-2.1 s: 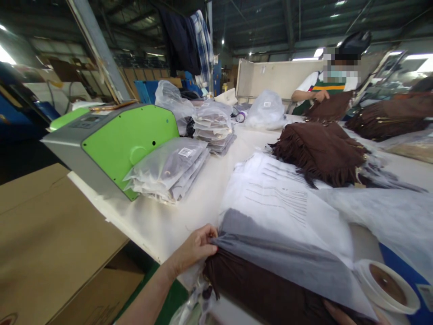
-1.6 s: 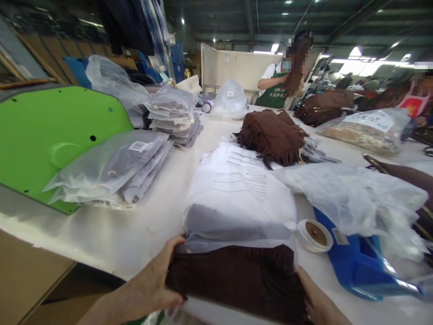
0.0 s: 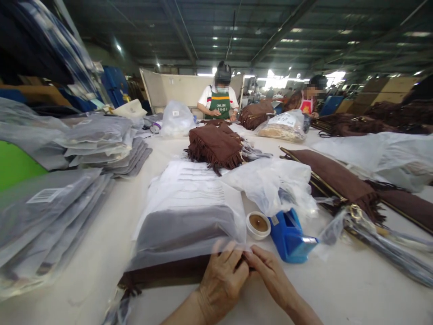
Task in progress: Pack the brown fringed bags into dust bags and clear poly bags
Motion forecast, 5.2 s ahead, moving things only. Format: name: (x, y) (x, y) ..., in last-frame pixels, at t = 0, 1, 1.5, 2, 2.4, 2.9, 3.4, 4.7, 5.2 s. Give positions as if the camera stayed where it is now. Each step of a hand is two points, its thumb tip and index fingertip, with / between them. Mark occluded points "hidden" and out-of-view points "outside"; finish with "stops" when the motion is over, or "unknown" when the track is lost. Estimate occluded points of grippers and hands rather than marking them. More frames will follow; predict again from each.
brown fringed bag: (184, 246) (185, 247) (184, 248) (182, 247) (183, 243) (189, 243) (181, 250) (176, 251) (180, 247)
frosted poly bag with printed text: (189, 215) (190, 218) (198, 221) stops
left hand: (251, 270)/(250, 264) (248, 263)/(250, 267) (177, 294)/(185, 286) outside outside outside outside/(144, 306) outside (118, 318)/(138, 295)
right hand: (246, 251)/(252, 264) (251, 265)/(253, 274) unknown

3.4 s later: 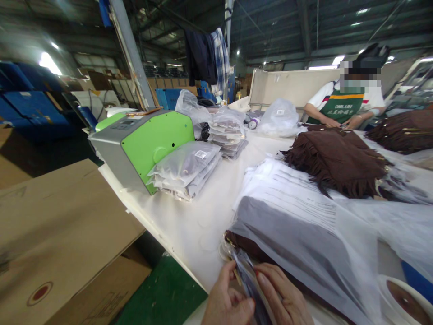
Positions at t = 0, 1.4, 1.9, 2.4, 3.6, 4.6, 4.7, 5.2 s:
brown fringed bag: (290, 249) (287, 247) (291, 246) (284, 241) (294, 251) (289, 250) stops
frosted poly bag with printed text: (296, 230) (296, 230) (296, 230) (286, 223) (298, 233) (294, 234) stops
left hand: (251, 301)/(241, 264) (228, 285)/(228, 291) (235, 259)/(244, 254) (248, 252)/(249, 260) (227, 254)/(225, 253) (235, 259)/(237, 263) (234, 245)/(236, 240) (227, 225)/(230, 229)

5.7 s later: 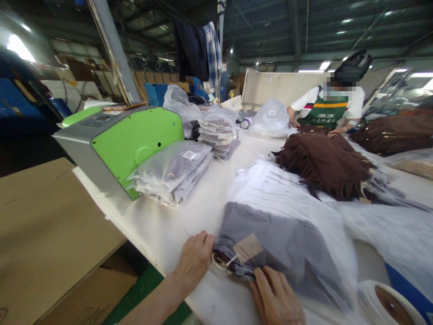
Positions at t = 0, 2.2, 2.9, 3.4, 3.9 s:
brown fringed bag: (274, 248) (276, 235) (275, 234) (269, 234) (268, 230)
frosted poly bag with printed text: (281, 232) (291, 234) (280, 229) (271, 232) (271, 231)
left hand: (203, 246)/(209, 249) (242, 268)/(254, 258) unknown
right hand: (254, 283)/(255, 272) (372, 307)/(353, 294) (295, 268)/(291, 256) unknown

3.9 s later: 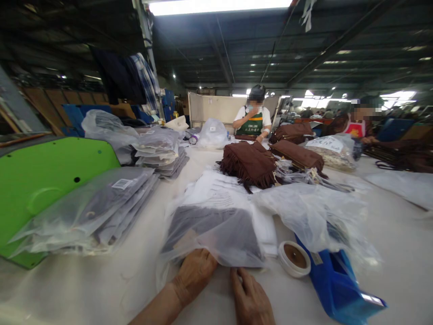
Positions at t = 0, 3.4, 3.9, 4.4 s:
brown fringed bag: (212, 235) hidden (230, 233) (234, 235)
frosted poly bag with printed text: (212, 235) hidden (221, 253) (222, 250)

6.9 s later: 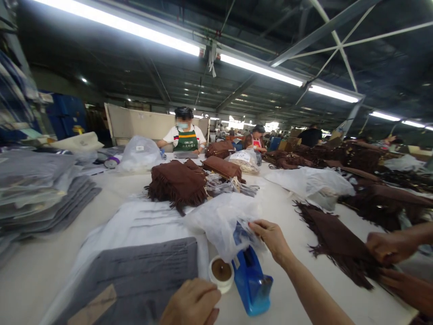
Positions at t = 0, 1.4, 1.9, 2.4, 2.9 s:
large crumpled plastic bag: (223, 221) (229, 214) (224, 215) (225, 219) (231, 224)
small clear plastic sleeve: hidden (258, 224) (277, 233) (291, 254) (238, 300)
left hand: (212, 303)/(220, 297) (253, 236)/(255, 231) (248, 224)/(246, 222) (255, 225)/(251, 224) (238, 318)/(234, 295)
right hand: (251, 223)/(249, 230) (259, 219)/(256, 220) (280, 216)/(281, 223) (285, 240)/(287, 250) (239, 285)/(241, 272)

